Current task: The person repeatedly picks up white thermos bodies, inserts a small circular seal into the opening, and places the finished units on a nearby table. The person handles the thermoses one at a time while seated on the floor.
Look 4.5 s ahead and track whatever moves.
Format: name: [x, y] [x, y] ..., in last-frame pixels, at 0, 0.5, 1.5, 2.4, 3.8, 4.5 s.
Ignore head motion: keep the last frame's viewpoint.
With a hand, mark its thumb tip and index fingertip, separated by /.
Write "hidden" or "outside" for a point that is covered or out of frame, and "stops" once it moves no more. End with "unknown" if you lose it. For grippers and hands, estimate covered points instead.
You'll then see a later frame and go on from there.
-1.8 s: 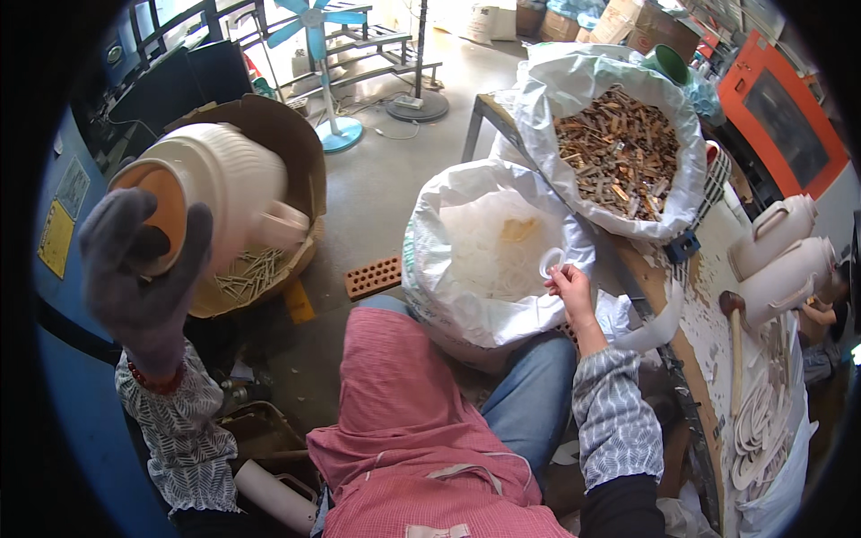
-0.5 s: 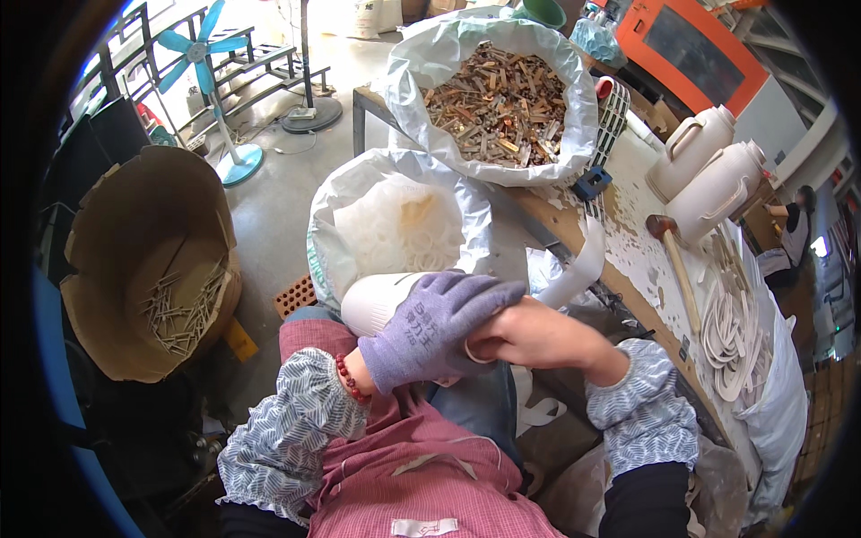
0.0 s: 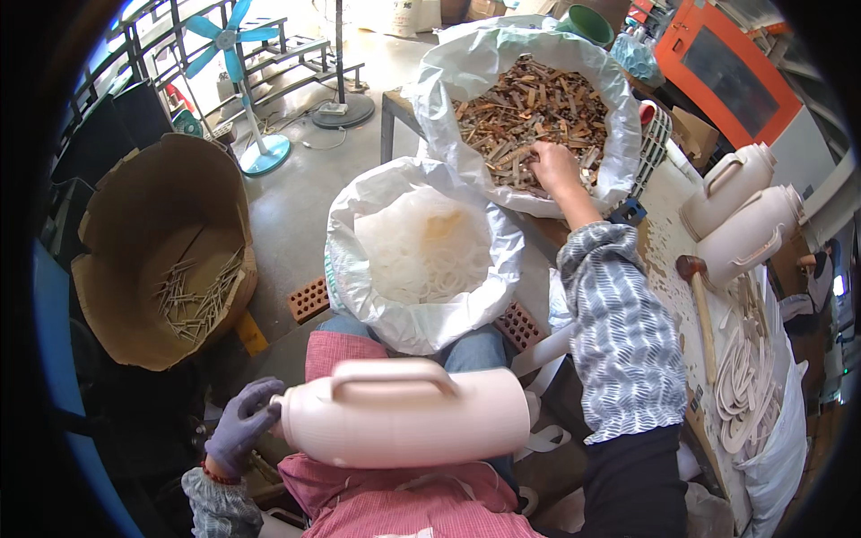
pale pinkish-white thermos body: [404, 417] [435, 421] [427, 448] [436, 449] [437, 433] [368, 431]
copper-colored trim strip: hidden [467, 302] [411, 382] [410, 382] hidden hidden
left hand: [277, 401]/[281, 377] [414, 358]/[415, 331] [410, 402]/[416, 384] [411, 391]/[414, 385] [407, 446]/[419, 408] [368, 478]/[373, 451]
right hand: [530, 163]/[530, 149] [466, 280]/[457, 277] [434, 392]/[430, 377] [433, 389]/[424, 372] [512, 123]/[504, 116] [400, 448]/[386, 433]

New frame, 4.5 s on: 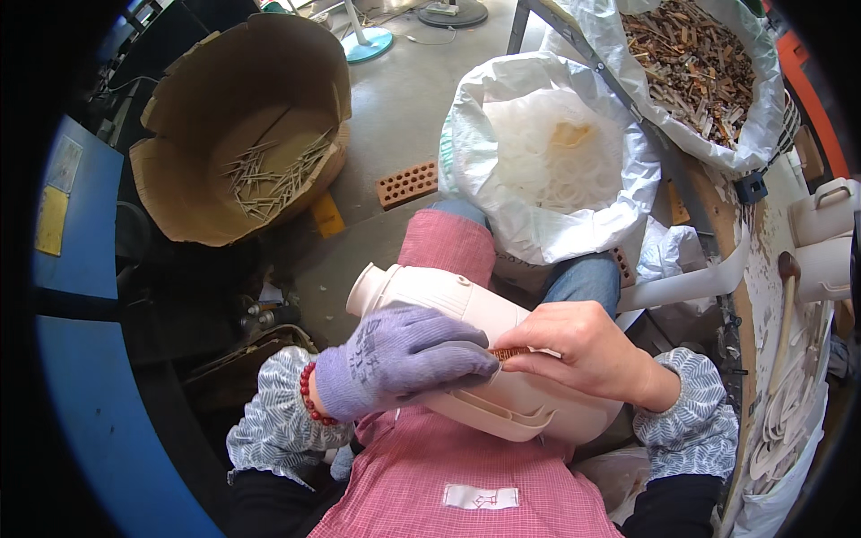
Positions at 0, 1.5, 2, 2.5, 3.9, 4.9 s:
pale pinkish-white thermos body: [482, 336] [706, 306] [691, 286] [652, 259] [389, 234] [493, 312]
red-headed mallet with wooden handle: [786, 309] [791, 312] [753, 265] [771, 333] stops
round thermos base cap with black center: hidden hidden hidden hidden [563, 364] [645, 368]
left hand: [464, 396]/[484, 364] [664, 192]/[664, 183] [658, 155]/[659, 154] [611, 151]/[626, 133] [240, 261]/[260, 253] [367, 261]/[377, 238]
right hand: [511, 365]/[500, 343] [785, 285]/[796, 286] [752, 268]/[756, 271] [721, 478]/[726, 477] [611, 351]/[585, 334] [586, 464]/[602, 443]

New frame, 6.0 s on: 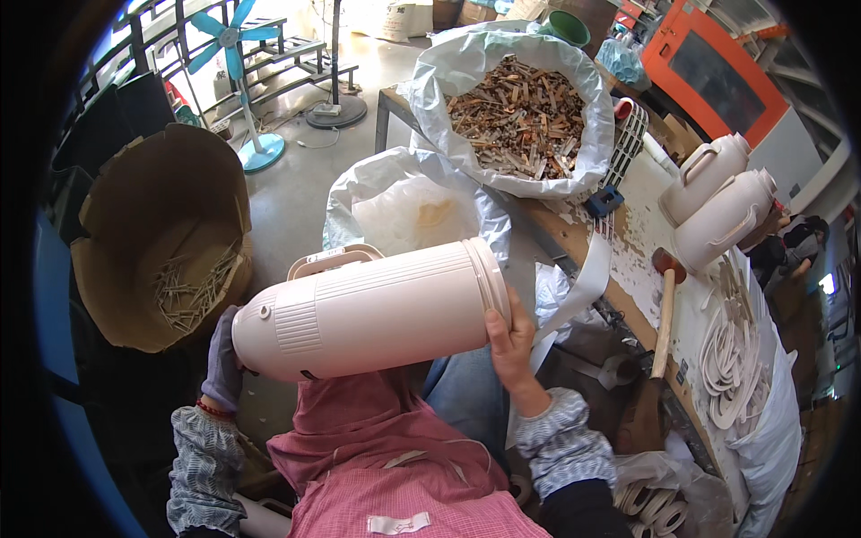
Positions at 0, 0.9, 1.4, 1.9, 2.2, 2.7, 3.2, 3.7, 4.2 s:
pale pinkish-white thermos body: [370, 312] [374, 317] [385, 315] [377, 284] [371, 285] [368, 288] [415, 305] [429, 349] [514, 427]
round thermos base cap with black center: [491, 291] [505, 313] [502, 307] [510, 266] [511, 268] [494, 290] [539, 321] hidden hidden
left hand: [236, 318]/[260, 321] [206, 307]/[217, 268] [266, 301]/[287, 295] [242, 297]/[244, 279] [217, 302]/[212, 277] [218, 267]/[229, 257] [272, 266]/[284, 260] [357, 370]/[368, 333] [534, 411]/[560, 364]
right hand: [480, 320]/[485, 293] [513, 293]/[495, 283] [482, 376]/[489, 348] [502, 299]/[506, 267] [510, 278]/[499, 260] [548, 296]/[505, 260] [606, 287]/[581, 218] [705, 352]/[712, 342] [724, 347]/[726, 346]

